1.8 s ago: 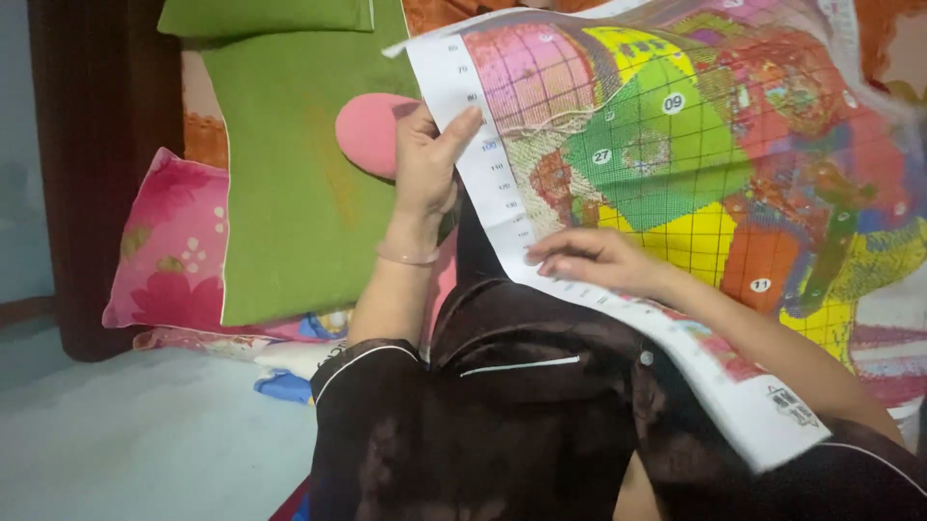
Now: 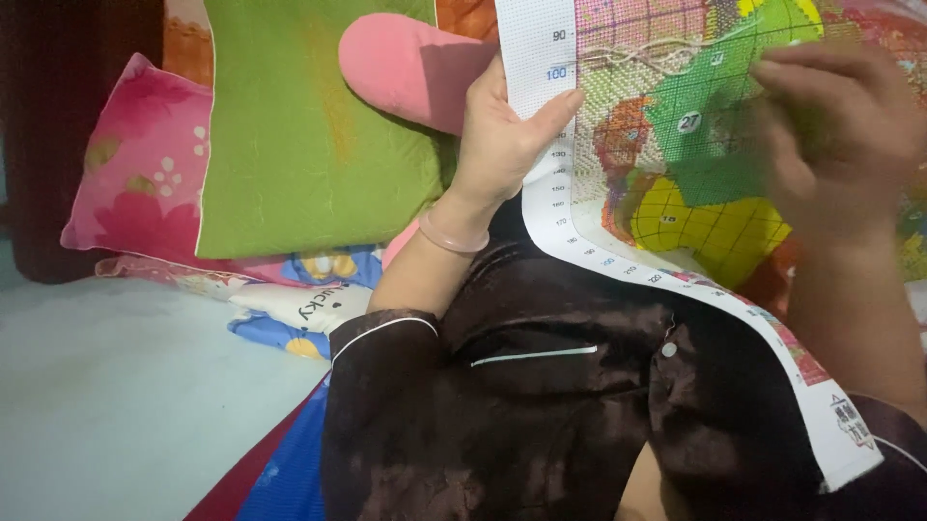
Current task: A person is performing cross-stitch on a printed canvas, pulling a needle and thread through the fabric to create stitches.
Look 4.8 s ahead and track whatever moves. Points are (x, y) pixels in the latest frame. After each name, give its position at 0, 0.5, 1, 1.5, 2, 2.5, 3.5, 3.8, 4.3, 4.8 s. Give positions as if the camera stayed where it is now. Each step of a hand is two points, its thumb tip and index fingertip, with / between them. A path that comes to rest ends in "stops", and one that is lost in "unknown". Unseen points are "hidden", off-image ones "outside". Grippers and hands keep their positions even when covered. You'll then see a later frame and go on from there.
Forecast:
printed cross-stitch canvas: (724, 181) (750, 179) (756, 185) (800, 148) (736, 177) (749, 179) (749, 236) (698, 231) (699, 227) (712, 228)
needle with pale thread: (649, 58) (649, 58) (649, 58) (702, 70) (739, 79) (783, 108) (710, 97) (653, 140) (656, 120) hidden
left hand: (580, 94)/(564, 38) (582, 91)/(568, 40) (573, 74)/(573, 35) (581, 68)/(569, 30) (592, 57)/(588, 20) (590, 46)/(577, 7) (572, 283)/(609, 310) (490, 304)/(505, 325) (578, 301)/(631, 237) (645, 371)/(729, 322)

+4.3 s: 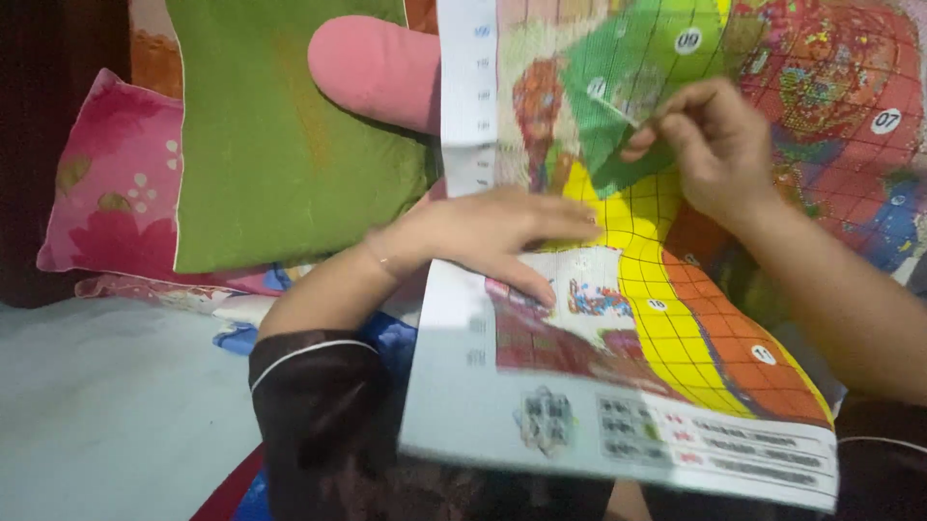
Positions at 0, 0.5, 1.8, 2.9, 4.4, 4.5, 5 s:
printed cross-stitch canvas: (666, 217) (684, 217) (678, 191) (666, 217) (629, 230) stops
needle with pale thread: (617, 113) hidden (557, 159) hidden (522, 113) stops
left hand: (552, 297)/(603, 230) (626, 362)/(707, 309) (518, 106)/(521, 72) (520, 87)/(519, 60) (493, 111)/(481, 86) stops
right hand: (663, 116)/(663, 115) (650, 42)/(638, 68) (563, 184)/(546, 202) (529, 247)/(532, 246) (559, 107)/(537, 100) (557, 109)/(533, 101) (544, 114)/(529, 104)

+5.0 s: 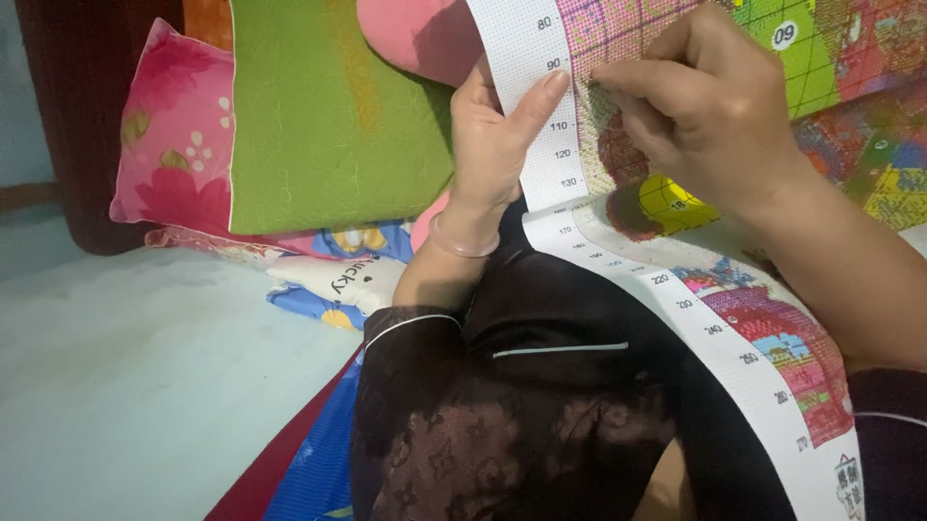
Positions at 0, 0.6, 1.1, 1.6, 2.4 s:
right hand: (621, 78)/(604, 67) (625, 68)/(607, 63) (645, 59)/(629, 63) (631, 62)/(617, 70) (630, 67)/(617, 67)

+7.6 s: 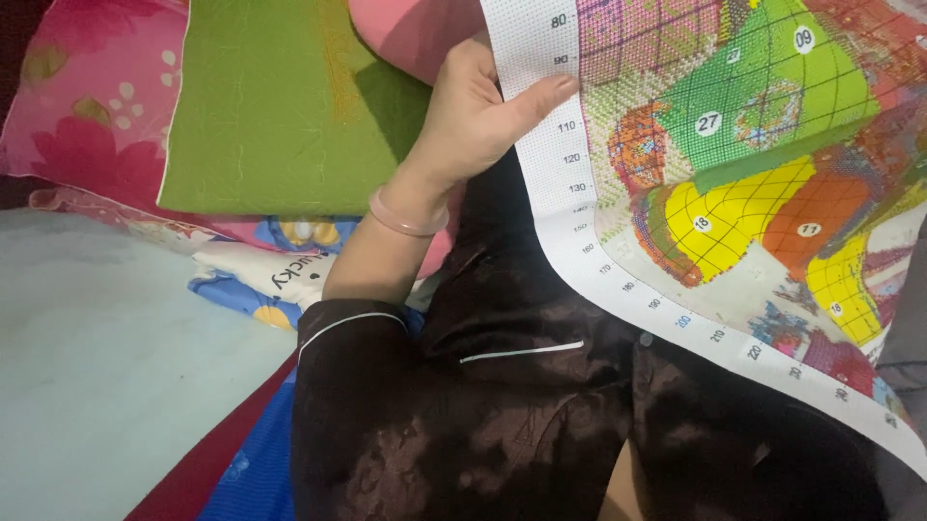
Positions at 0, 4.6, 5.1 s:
left hand: (574, 83)/(585, 60) (576, 113)/(577, 79) (577, 114)/(577, 84)

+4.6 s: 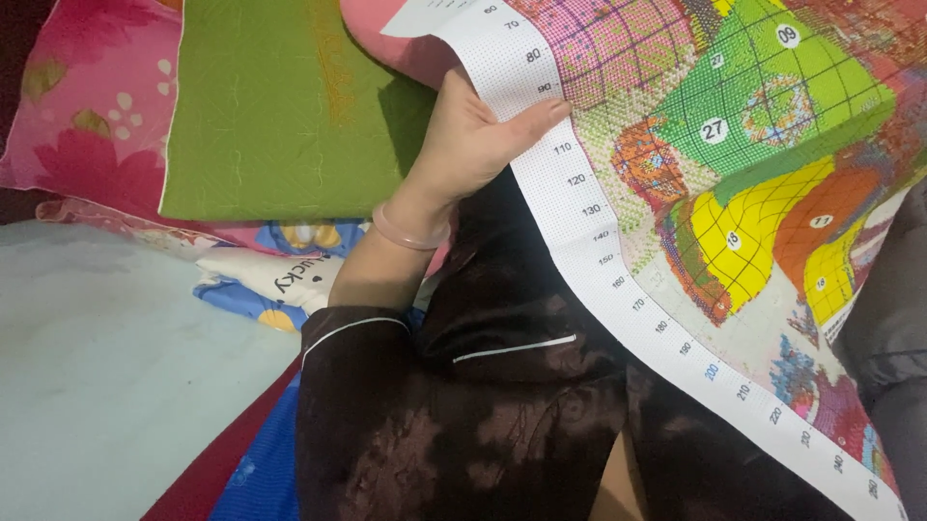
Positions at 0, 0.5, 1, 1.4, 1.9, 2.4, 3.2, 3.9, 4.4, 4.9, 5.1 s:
printed cross-stitch canvas: (746, 188) (750, 190) (760, 195) (735, 177) (779, 199) (727, 189) (741, 143) (731, 145) (720, 182) (711, 159) (730, 160)
left hand: (565, 107)/(565, 72) (566, 108)/(566, 77) (566, 86)/(568, 59) (541, 57)/(540, 24) outside/(562, 1) outside (583, 36)/outside (600, 33)/(603, 12) (582, 75)/(590, 48) (555, 72)/(559, 46) (551, 77)/(553, 49)

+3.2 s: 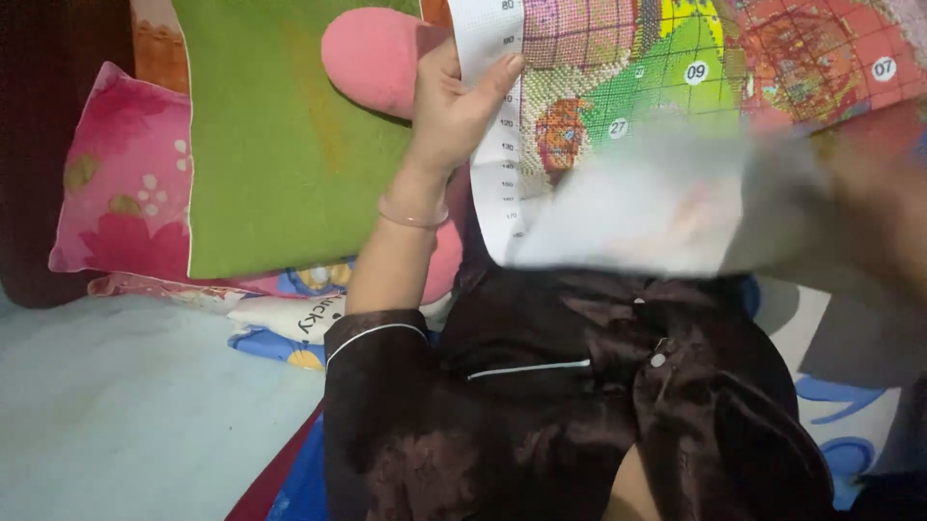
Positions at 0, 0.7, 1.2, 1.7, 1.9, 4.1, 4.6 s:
printed cross-stitch canvas: (695, 130) (690, 133) (688, 170) (674, 149) (687, 149) (643, 150) (637, 151)
left hand: (521, 60)/(521, 21) (536, 54)/(537, 34) (527, 94)/(531, 69) (507, 95)/(506, 71) (503, 100)/(499, 75) (532, 121)/(525, 90) (531, 124)/(521, 90)
right hand: (849, 183)/(838, 165) (621, 261)/(594, 176) (637, 266)/(628, 271) (530, 231)/(530, 226) (531, 148)/(533, 156) unknown

